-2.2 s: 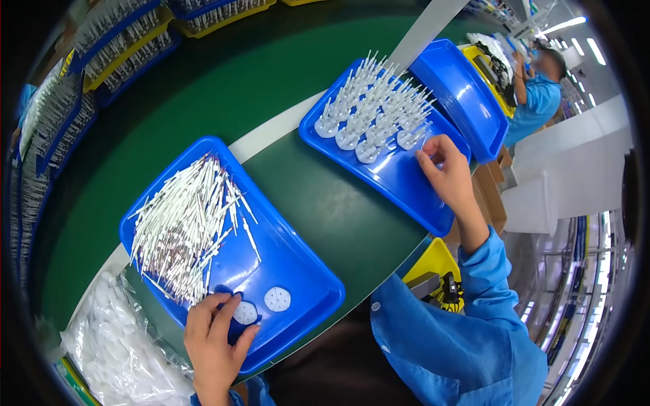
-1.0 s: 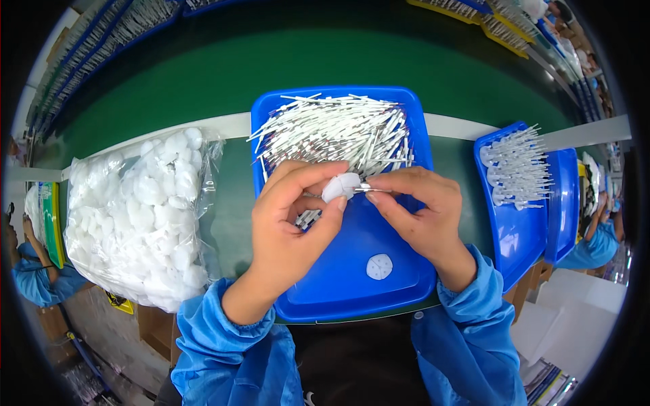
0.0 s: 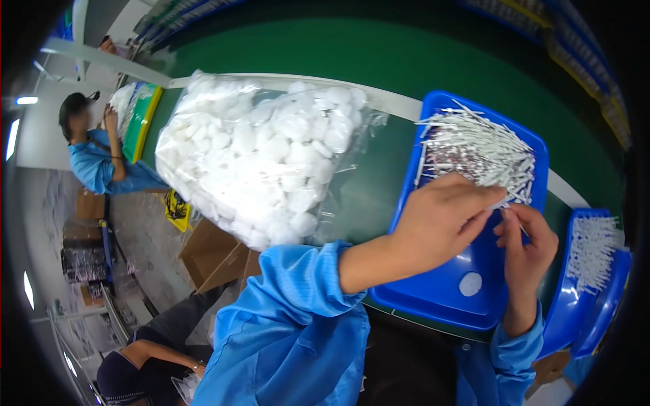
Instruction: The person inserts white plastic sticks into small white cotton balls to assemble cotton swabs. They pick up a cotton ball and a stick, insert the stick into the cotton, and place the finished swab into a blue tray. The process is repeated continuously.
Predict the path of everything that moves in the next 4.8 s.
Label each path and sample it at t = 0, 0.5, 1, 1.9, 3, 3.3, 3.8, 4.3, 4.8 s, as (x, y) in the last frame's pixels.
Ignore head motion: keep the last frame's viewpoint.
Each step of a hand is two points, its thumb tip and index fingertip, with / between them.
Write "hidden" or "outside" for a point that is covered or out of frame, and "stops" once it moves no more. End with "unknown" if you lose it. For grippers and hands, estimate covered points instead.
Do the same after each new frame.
white round perforated disc: (498, 203) (506, 205) (490, 218) (505, 231) (481, 202) (477, 196) (476, 191) (475, 191) (478, 202)
thin white plastic stick: (516, 221) hidden hidden hidden (493, 240) (482, 234) (492, 229) (486, 225) hidden
thin white plastic stick: hidden hidden hidden hidden hidden (522, 221) (499, 217) (494, 217) (492, 205)
left hand: (481, 211)/(500, 187) (501, 229)/(514, 181) (476, 227)/(505, 202) (496, 239)/(517, 215) (482, 212)/(492, 189) (475, 207)/(487, 180) (471, 206)/(485, 173) (467, 203)/(486, 176) (465, 214)/(489, 188)
right hand: (504, 212)/(505, 208) (511, 215)/(514, 208) (488, 232)/(503, 203) (519, 228)/(520, 217) (498, 224)/(500, 209) (513, 224)/(522, 212) (495, 225)/(501, 211) (488, 226)/(494, 213) (491, 213)/(501, 209)

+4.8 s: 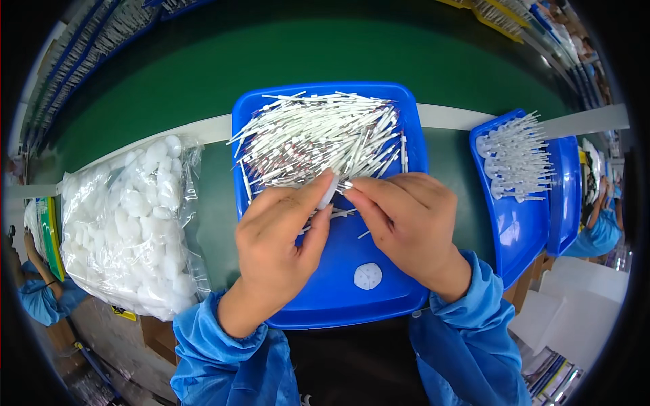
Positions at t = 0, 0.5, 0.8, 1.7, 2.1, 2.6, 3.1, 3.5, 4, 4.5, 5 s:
white round perforated disc: (328, 192) (333, 197) (338, 205) (371, 230) (376, 221) (338, 198) (327, 183) (312, 179) (311, 177) (308, 180) (320, 189)
thin white plastic stick: hidden hidden hidden hidden hidden (318, 238) (330, 234) (321, 232) (328, 223) (329, 221) hidden
thin white plastic stick: (347, 186) (367, 196) hidden hidden (351, 239) (329, 242) (346, 228) (338, 224) (345, 215) (340, 209) (344, 225)
thin white plastic stick: hidden hidden hidden hidden hidden (365, 228) (352, 194) (359, 199) (360, 190) (347, 191) (341, 183)
left hand: (322, 209)/(330, 173) (339, 222)/(327, 172) (335, 219)/(343, 185) (342, 231)/(362, 217) (351, 237)/(369, 202) (326, 194)/(335, 169) (319, 199)/(329, 165) (308, 197)/(317, 159) (308, 190)/(312, 156) (308, 193)/(313, 163) (315, 206)/(325, 172)
right hand: (352, 194)/(359, 186) (355, 201)/(357, 179) (350, 217)/(350, 181) (389, 200)/(384, 200) (398, 239)/(392, 226) (393, 242)/(383, 223) (358, 206)/(363, 192) (360, 209)/(353, 190) (361, 199)/(357, 181) (349, 200)/(346, 185) (345, 193)/(354, 186)

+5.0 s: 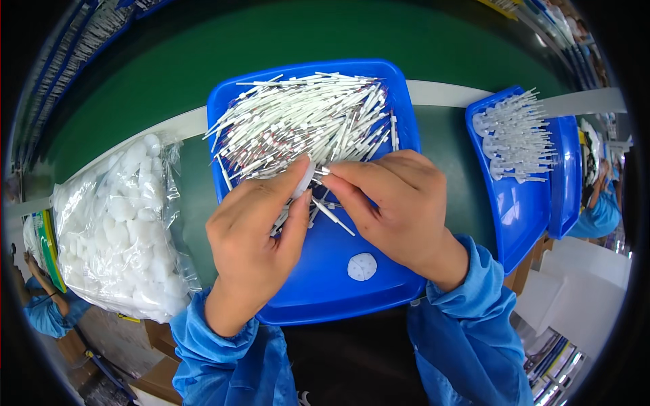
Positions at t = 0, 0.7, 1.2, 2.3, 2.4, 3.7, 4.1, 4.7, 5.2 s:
white round perforated disc: (304, 179) (304, 180) (322, 199) (274, 186) (278, 182) (303, 170) (316, 181) (315, 190) (327, 203)
thin white plastic stick: (332, 216) (341, 214) hidden (287, 244) (295, 234) hidden hidden hidden hidden
thin white plastic stick: (326, 171) (327, 170) hidden (298, 229) (304, 214) (328, 211) (343, 218) (350, 229) hidden
thin white plastic stick: hidden hidden hidden hidden hidden (334, 176) (335, 174) (339, 184) (338, 196)
left hand: (300, 197)/(307, 160) (322, 204)/(303, 156) (319, 216)/(323, 175) (259, 181)/(270, 148) (263, 179)/(275, 146) (302, 193)/(303, 154) (310, 203)/(313, 166) (329, 213)/(313, 159) (325, 218)/(332, 180)
right hand: (332, 181)/(340, 174) (333, 184)/(338, 167) (341, 204)/(335, 171) (349, 215)/(335, 203) (347, 214)/(336, 204) (335, 192)/(339, 178) (339, 186)/(348, 174) (339, 194)/(342, 171) (333, 213)/(334, 174)

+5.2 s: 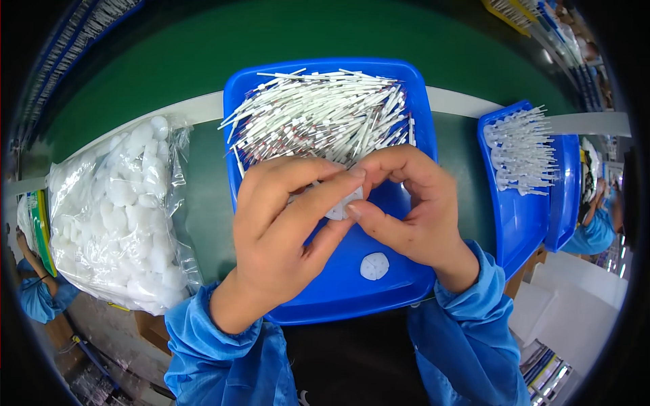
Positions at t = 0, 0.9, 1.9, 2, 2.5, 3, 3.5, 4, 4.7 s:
white round perforated disc: (344, 200) (330, 196) (322, 169) (320, 167) (321, 169) (329, 176) (337, 189) (342, 207) (349, 208)
thin white plastic stick: (357, 193) (355, 216) (357, 207) (356, 207) hidden hidden hidden hidden hidden
thin white plastic stick: hidden hidden (373, 186) (371, 186) (362, 186) (352, 174) (359, 179) hidden hidden
left hand: (339, 215)/(353, 177) (341, 222)/(344, 175) (311, 188)/(317, 153) (309, 187)/(315, 155) (318, 193)/(320, 156) (326, 197)/(328, 164) (345, 216)/(333, 165) (351, 233)/(346, 175) (338, 223)/(362, 180)
right hand: (349, 210)/(354, 171) (372, 195)/(375, 189) (372, 194)/(370, 176) (370, 195)/(369, 177) (359, 196)/(359, 179) (359, 188)/(367, 174) (362, 192)/(365, 170) (374, 202)/(369, 165) (359, 225)/(361, 182)

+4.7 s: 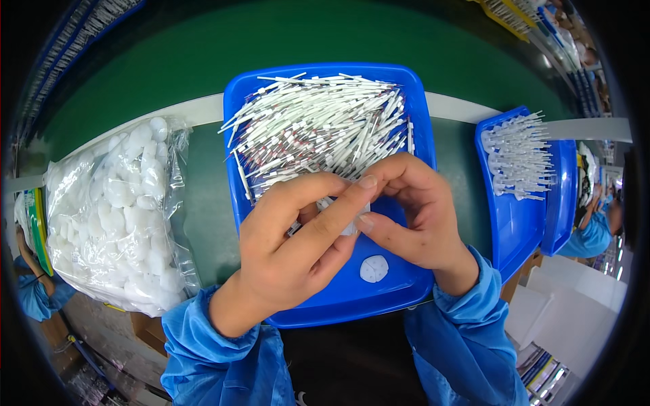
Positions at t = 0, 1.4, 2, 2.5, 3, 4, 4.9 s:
white round perforated disc: (347, 213) (361, 224) (364, 232) (495, 239) (512, 201) stops
white round perforated disc: (374, 269) (374, 269) (374, 269) (374, 269) (374, 269) (300, 172) (329, 179)
thin white plastic stick: hidden hidden hidden hidden hidden (384, 168) (401, 196)
left hand: (337, 227)/(361, 185) (324, 248)/(358, 197) (344, 240)/(350, 234) (292, 254)/(304, 241) (296, 259)/(305, 245) (298, 183)/(281, 129) (324, 188)/(329, 149)
right hand: (358, 230)/(360, 187) (385, 237)/(383, 226) (382, 233)/(381, 227) (495, 242)/(500, 235) (502, 221)/(505, 216) (390, 216)/(388, 203) (376, 201)/(384, 190)

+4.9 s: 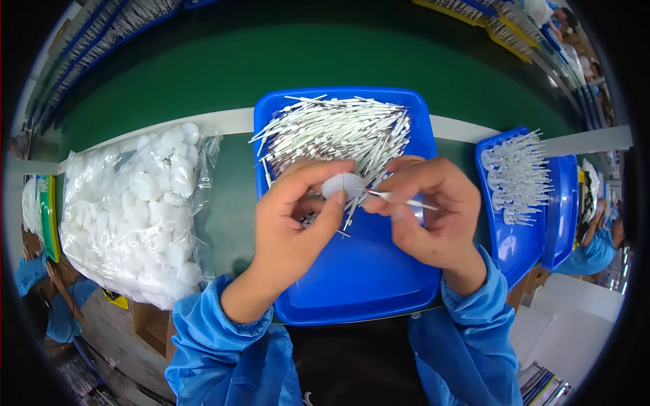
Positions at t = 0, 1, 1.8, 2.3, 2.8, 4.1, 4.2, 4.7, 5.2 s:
white round perforated disc: (343, 187) (332, 179) (345, 188) (353, 202) (358, 204) (303, 172) (306, 169) (329, 184) (326, 179)
thin white plastic stick: (404, 201) (364, 195) (360, 182) hidden hidden (327, 210) (333, 206) (355, 221) (350, 208)
thin white plastic stick: hidden hidden hidden hidden hidden hidden (351, 212) (359, 196) (358, 192)
left hand: (339, 195)/(345, 161) (328, 190)/(338, 161) (349, 214)/(347, 169) (352, 215)/(362, 182) (353, 217)/(368, 186) (311, 179)/(313, 143) (312, 180)/(314, 144) (329, 195)/(334, 163) (321, 192)/(330, 164)
right hand: (383, 206)/(390, 196) (366, 207)/(367, 193) (359, 195)/(367, 186) (365, 210)/(367, 182) (368, 214)/(371, 184) (363, 214)/(364, 210) (370, 212)/(370, 208) (361, 206)/(361, 190) (360, 208)/(356, 194)

